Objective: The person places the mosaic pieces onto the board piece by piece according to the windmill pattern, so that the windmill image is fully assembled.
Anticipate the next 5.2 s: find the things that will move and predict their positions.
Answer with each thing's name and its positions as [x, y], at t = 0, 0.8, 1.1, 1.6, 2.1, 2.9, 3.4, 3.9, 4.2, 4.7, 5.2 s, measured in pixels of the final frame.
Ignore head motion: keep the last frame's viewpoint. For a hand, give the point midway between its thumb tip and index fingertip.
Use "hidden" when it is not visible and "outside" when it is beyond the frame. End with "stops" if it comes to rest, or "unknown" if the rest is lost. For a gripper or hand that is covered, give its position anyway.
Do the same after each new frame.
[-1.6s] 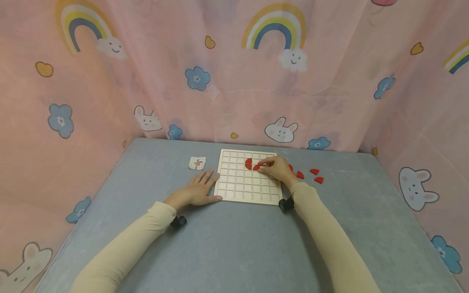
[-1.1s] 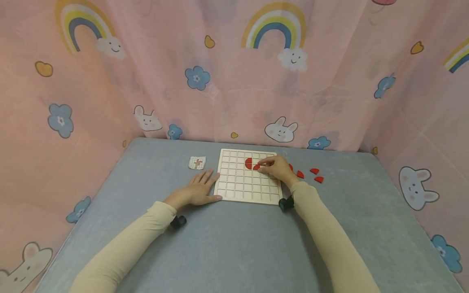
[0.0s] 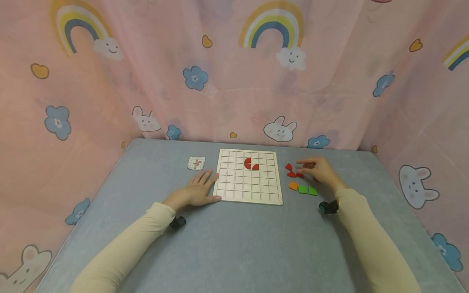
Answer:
red quarter-circle mosaic piece: [300, 175] [299, 174] [299, 174] [299, 173] [300, 172] [287, 168] [274, 167] [267, 166] [265, 167] stops
right hand: [302, 165] [304, 172] [304, 172] [304, 172] [304, 171] [290, 168] [278, 166] [271, 165] [269, 166] stops

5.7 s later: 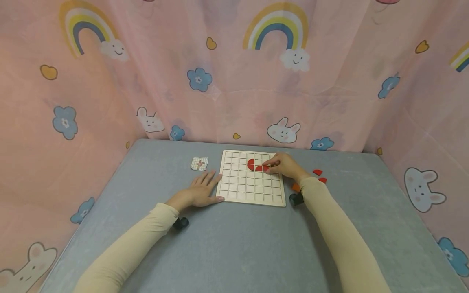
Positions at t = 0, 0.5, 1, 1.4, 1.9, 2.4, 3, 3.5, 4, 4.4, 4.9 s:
right hand: [270, 167] [270, 168] [270, 167] [270, 168] [270, 166] [290, 155] [301, 173] stops

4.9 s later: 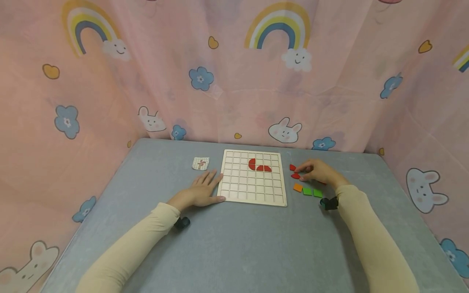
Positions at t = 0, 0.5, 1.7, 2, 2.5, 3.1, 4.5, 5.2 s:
red quarter-circle mosaic piece: [295, 177] [295, 176] [295, 175] [295, 175] [287, 171] [267, 170] [245, 172] [245, 172]
right hand: [302, 175] [302, 175] [302, 176] [301, 175] [294, 171] [274, 170] [252, 172] [252, 172]

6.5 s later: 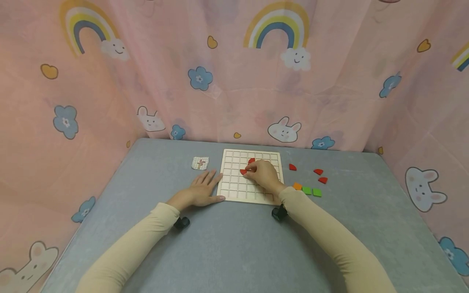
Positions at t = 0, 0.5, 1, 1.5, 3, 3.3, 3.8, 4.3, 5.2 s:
red quarter-circle mosaic piece: [318, 172] [318, 172] [318, 172] [318, 172] [318, 171] [319, 171] [319, 171] [321, 170] [300, 168]
right hand: [251, 171] [251, 171] [253, 168] [277, 157] [324, 170] [324, 170] [324, 171] [326, 172] [303, 170]

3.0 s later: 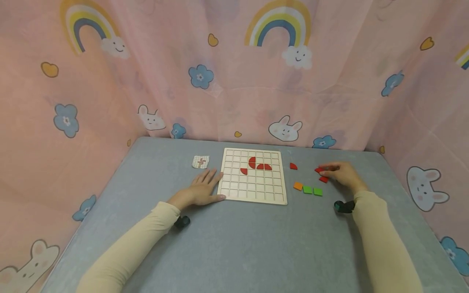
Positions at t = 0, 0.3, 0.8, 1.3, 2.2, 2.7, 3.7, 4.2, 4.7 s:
red quarter-circle mosaic piece: [319, 170] [320, 170] [320, 170] [322, 170] [301, 167] [275, 170] [253, 173] stops
right hand: [325, 169] [325, 169] [325, 170] [327, 171] [304, 169] [281, 172] [259, 175] stops

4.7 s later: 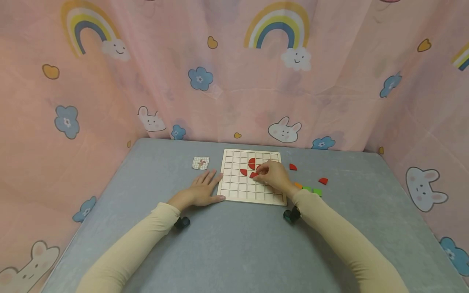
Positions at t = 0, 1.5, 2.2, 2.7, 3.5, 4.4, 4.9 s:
right hand: [261, 176] [255, 174] [255, 173] [255, 174] [256, 172] [258, 170] [282, 159]

